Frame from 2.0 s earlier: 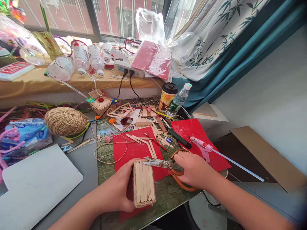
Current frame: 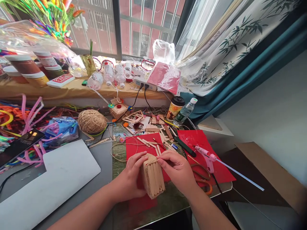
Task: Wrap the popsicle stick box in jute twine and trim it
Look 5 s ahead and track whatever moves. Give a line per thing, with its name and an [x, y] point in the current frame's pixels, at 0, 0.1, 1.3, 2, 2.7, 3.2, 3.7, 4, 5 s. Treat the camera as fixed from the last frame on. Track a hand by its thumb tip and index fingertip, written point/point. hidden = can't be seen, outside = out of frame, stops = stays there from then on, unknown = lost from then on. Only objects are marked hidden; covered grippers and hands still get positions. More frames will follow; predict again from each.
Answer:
twine-wrapped popsicle stick box: [153, 176] [153, 176] [151, 170] [149, 164] [147, 170] [146, 168] [145, 168] [143, 168] [141, 162]
orange-handled scissors: [196, 175] [196, 175] [196, 175] [196, 175] [196, 175] [196, 175] [196, 175] [196, 175] [189, 174]
left hand: [145, 189]/[147, 158] [145, 189]/[147, 157] [145, 175]/[147, 159] [146, 178]/[140, 148] [135, 161]/[142, 156] [134, 157]/[139, 159] [134, 155]/[139, 158] [133, 154]/[138, 157] [131, 151]/[139, 150]
right hand: [159, 160]/[157, 161] [160, 157]/[157, 160] [162, 155]/[157, 154] [153, 171]/[151, 158] [153, 175]/[152, 157] [162, 162]/[152, 158] [166, 160]/[153, 157] [160, 164]/[152, 156] [195, 174]/[190, 169]

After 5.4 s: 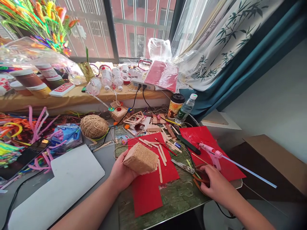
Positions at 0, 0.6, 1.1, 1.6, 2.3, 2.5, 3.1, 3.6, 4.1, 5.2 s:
twine-wrapped popsicle stick box: [141, 159] [145, 167] [146, 172] [146, 173] [147, 174] [147, 174] [146, 173] [146, 173] [146, 173] [145, 171]
orange-handled scissors: [194, 173] [184, 182] [170, 180] [169, 178] [169, 176] [169, 176] [168, 176] [167, 178] [186, 175] [169, 183]
left hand: [131, 150]/[141, 148] [135, 155]/[141, 155] [136, 158]/[145, 157] stops
right hand: [204, 182]/[199, 172] [179, 194]/[182, 174] [169, 193]/[171, 174] [168, 190]/[170, 172] [169, 186]/[172, 172] [169, 187]/[171, 174] [169, 184]/[172, 177] [169, 188]/[172, 180] [178, 180]/[183, 171] [170, 194]/[172, 178]

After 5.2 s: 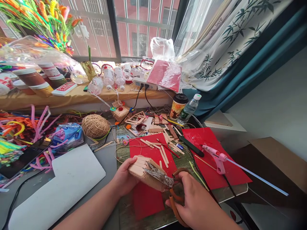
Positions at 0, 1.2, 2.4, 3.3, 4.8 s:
twine-wrapped popsicle stick box: [147, 173] [146, 170] [143, 167] [137, 162] [135, 161]
orange-handled scissors: [172, 186] [171, 185] [188, 178] [163, 191] [164, 190]
left hand: [138, 158]/[145, 160] [137, 158]/[145, 158] [131, 158]/[135, 156] [127, 162]/[127, 157] [125, 161]/[126, 156]
right hand: [172, 197]/[174, 180] [173, 192]/[177, 189] [176, 185]/[177, 183] [155, 212]/[161, 195] [158, 204]/[166, 196]

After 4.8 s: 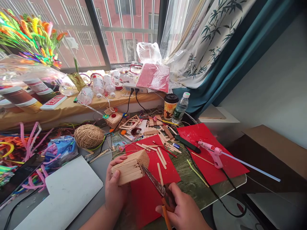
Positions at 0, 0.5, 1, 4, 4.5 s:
twine-wrapped popsicle stick box: [130, 167] [130, 168] [131, 168] [142, 176] [142, 177]
orange-handled scissors: [163, 193] [163, 192] [163, 191] [176, 171] [174, 172]
left hand: [119, 168]/[121, 163] [119, 168]/[121, 163] [119, 167]/[121, 163] [133, 176]/[135, 170] [138, 190]/[139, 180]
right hand: [157, 209]/[166, 199] [158, 206]/[168, 200] [159, 203]/[167, 197] [158, 177]/[164, 172] [162, 174]/[163, 173]

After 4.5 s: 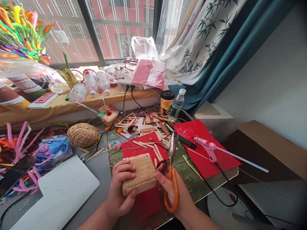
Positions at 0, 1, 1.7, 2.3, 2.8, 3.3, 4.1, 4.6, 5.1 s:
twine-wrapped popsicle stick box: [139, 174] [131, 170] [131, 169] [131, 170] [131, 170] [131, 169] [138, 175] [145, 178] [137, 170]
orange-handled scissors: [170, 168] [165, 178] [165, 177] [166, 178] [167, 177] [182, 167] [197, 163] [201, 168] [201, 168]
left hand: [135, 187]/[135, 177] [129, 181]/[124, 175] [129, 181]/[126, 173] [125, 180]/[125, 173] [126, 179]/[125, 172] [125, 176]/[124, 170] [131, 189]/[131, 181] [142, 209]/[133, 179] [132, 174]/[130, 160]
right hand: [158, 171]/[159, 169] [160, 186]/[166, 182] [159, 184]/[167, 180] [162, 186]/[170, 183] [164, 181]/[173, 181] [173, 170]/[181, 173] [191, 173]/[189, 165] [162, 177]/[158, 158] [151, 161]/[145, 154]

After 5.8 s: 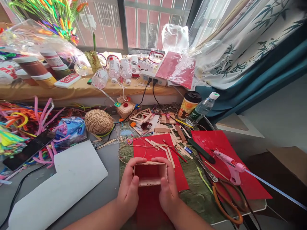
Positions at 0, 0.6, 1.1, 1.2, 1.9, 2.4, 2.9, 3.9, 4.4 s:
twine-wrapped popsicle stick box: [150, 174] [158, 167] [167, 180] [162, 173] [162, 169] [157, 177] [151, 167] [154, 163] [156, 165]
left hand: [136, 175]/[142, 161] [152, 183]/[144, 151] [163, 203]/[159, 170] [158, 191]/[153, 164] [156, 181]/[150, 161] [160, 190]/[152, 165] [151, 173]/[145, 159] [145, 171]/[146, 158] [156, 185]/[151, 157]
right hand: [164, 176]/[159, 161] [175, 155]/[166, 153] unknown

